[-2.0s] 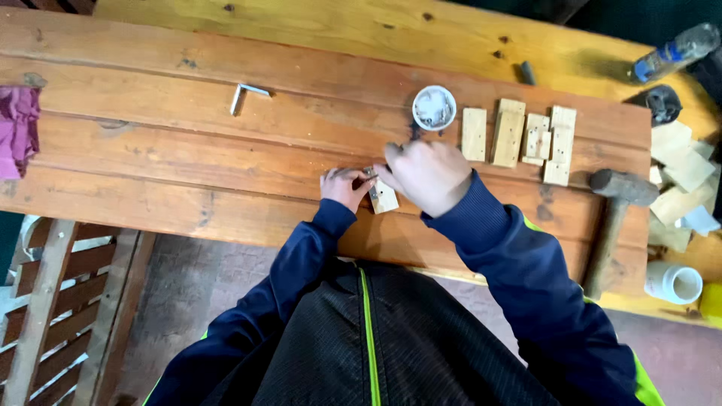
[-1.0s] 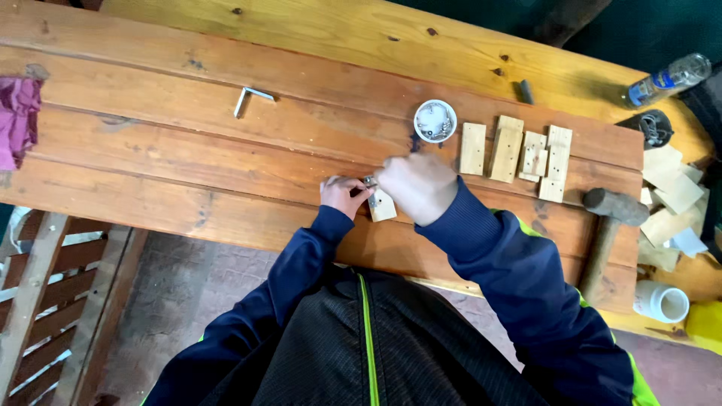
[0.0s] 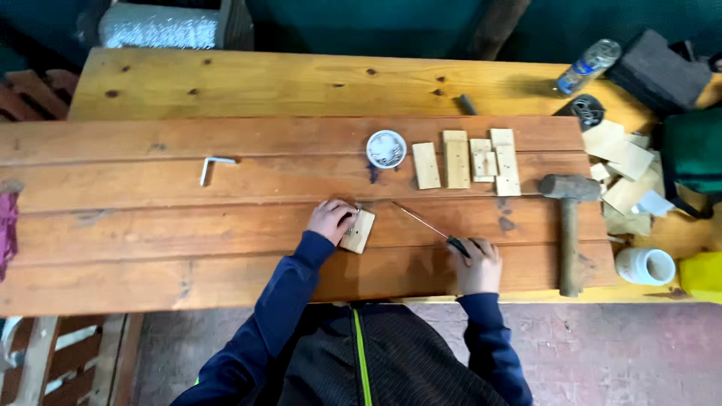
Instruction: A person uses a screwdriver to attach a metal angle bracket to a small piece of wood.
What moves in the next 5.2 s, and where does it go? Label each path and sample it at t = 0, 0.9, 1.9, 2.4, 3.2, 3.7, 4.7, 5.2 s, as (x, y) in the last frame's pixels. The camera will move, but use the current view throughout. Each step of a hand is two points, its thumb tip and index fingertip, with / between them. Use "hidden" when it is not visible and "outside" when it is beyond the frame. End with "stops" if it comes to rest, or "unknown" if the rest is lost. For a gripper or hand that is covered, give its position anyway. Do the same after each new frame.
short drilled wood block: (358, 230) (365, 253) (359, 254) (330, 219) (323, 211) (318, 209) stops
metal angle bracket with screws: (354, 214) (371, 241) (363, 244) (350, 211) (341, 210) stops
flat rectangular wood piece: (426, 166) (417, 178) (346, 221) (346, 221) (338, 219) (334, 219) stops
left hand: (355, 218)/(354, 213) (353, 234)/(359, 222) (345, 276)/(340, 246) (324, 237)/(312, 200) (338, 232)/(319, 204) (340, 243)/(332, 238) (347, 231)/(346, 214) (347, 231)/(346, 215)
right hand: (449, 245)/(457, 239) (408, 195)/(424, 192) (374, 244)/(373, 243) (365, 215)/(367, 209) (352, 213)/(355, 210) stops

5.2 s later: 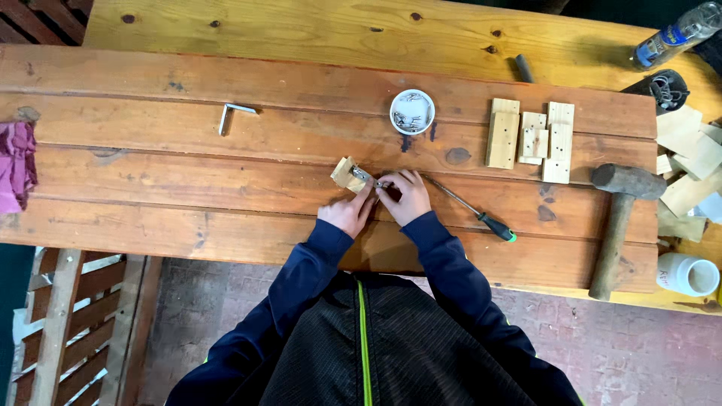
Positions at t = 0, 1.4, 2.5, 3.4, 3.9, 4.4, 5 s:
right hand: (381, 189)/(381, 184) (386, 182)/(387, 181) (381, 182)/(382, 184) (381, 183)/(381, 183) (379, 183)/(379, 182) (413, 199)/(426, 182) (456, 206)/(486, 196)

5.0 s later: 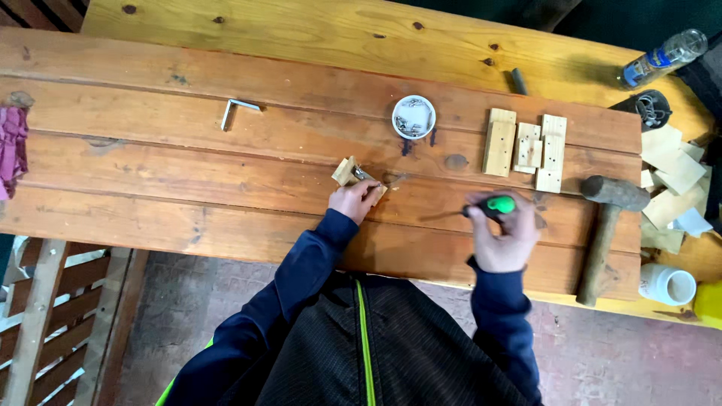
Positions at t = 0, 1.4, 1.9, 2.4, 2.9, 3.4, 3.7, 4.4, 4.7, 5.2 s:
screwdriver with black and green handle: (474, 210) (409, 179) (404, 170) (403, 179) (399, 176) (413, 179) (403, 181) (395, 179) (399, 182) (403, 184)
right hand: (463, 207)/(493, 199) (410, 175)/(426, 158) (411, 166)/(414, 150) (406, 183)/(409, 167) (407, 182)/(404, 171) (417, 182)/(412, 162) (412, 180)/(409, 175) (401, 186)/(408, 174) (404, 192)/(401, 164) (417, 195)/(405, 179)

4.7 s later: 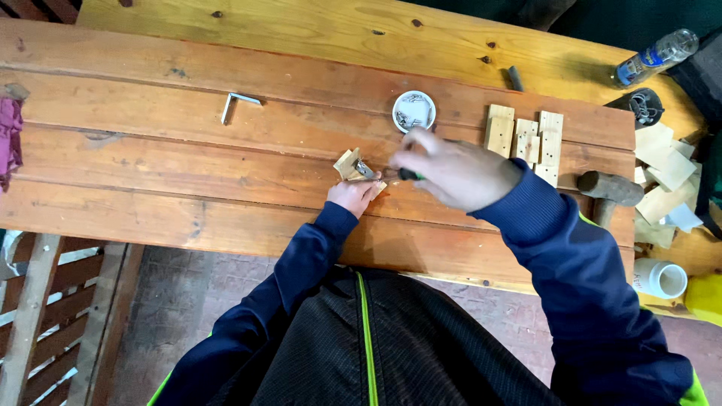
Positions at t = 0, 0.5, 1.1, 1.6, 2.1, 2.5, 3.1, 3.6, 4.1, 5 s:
screwdriver with black and green handle: (404, 174) (407, 175) (408, 169) (419, 171) (461, 207) (427, 197) (435, 208) stops
short drilled wood block: (347, 164) (349, 163) (351, 157) (354, 152) (356, 154) (351, 162) (356, 165) (358, 163) (358, 166) (364, 163)
left hand: (375, 187)/(378, 183) (376, 186)/(378, 183) (375, 186)/(378, 183) (376, 184)/(378, 182) (373, 186)/(382, 176) (361, 197)/(374, 188) (370, 206)/(336, 168) (362, 199)/(336, 156) (363, 203)/(363, 187) (366, 211)/(368, 188)
right hand: (407, 185)/(404, 157) (420, 188)/(408, 172) (408, 174)/(422, 152) (408, 165)/(437, 161) (469, 220)/(479, 210) (430, 195)/(447, 183) (420, 121)/(419, 125) (395, 149)/(396, 147) (377, 184)/(372, 179) (378, 180)/(382, 172)

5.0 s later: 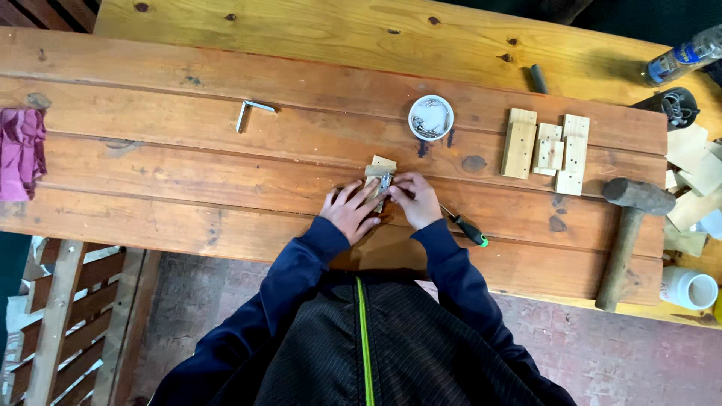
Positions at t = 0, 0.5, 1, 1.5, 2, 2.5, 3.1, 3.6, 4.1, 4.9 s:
screwdriver with black and green handle: (453, 218) (453, 218) (453, 218) (453, 218) (430, 195) (490, 218) (420, 196) (419, 196) (407, 189) (414, 188)
left hand: (381, 220)/(383, 196) (379, 216)/(381, 197) (381, 192)/(379, 184) stops
right hand: (393, 187)/(398, 178) (388, 186)/(401, 174) (385, 187)/(400, 177) (386, 187)/(401, 182) (418, 204)/(431, 196) (484, 224)/(503, 212) (417, 193)/(432, 184) (421, 193)/(435, 182) (410, 190)/(411, 166) (420, 194)/(420, 177)

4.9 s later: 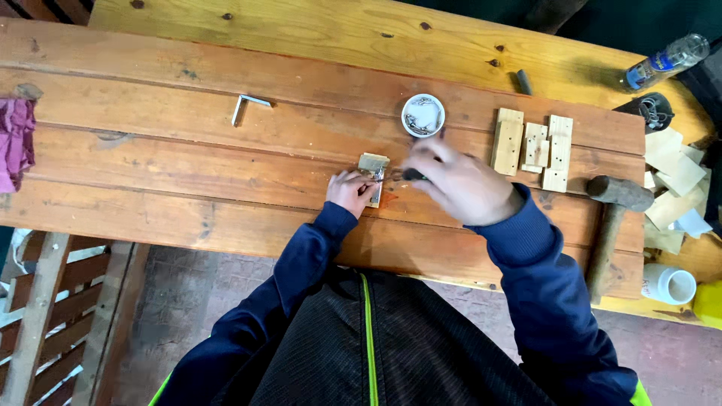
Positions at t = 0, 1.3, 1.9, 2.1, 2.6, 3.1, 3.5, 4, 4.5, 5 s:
screwdriver with black and green handle: (408, 174) (410, 168) (404, 169) (401, 166) (407, 162) (393, 174) (397, 171) (412, 161) (398, 168) (412, 161)
right hand: (413, 180)/(414, 163) (396, 177)/(415, 162) (395, 167)/(422, 154) (404, 179)/(398, 163) (397, 172)/(408, 149) (392, 169)/(405, 165) (410, 175)/(407, 172) (405, 166)/(420, 151) (399, 170)/(413, 170) (408, 157)/(416, 157)

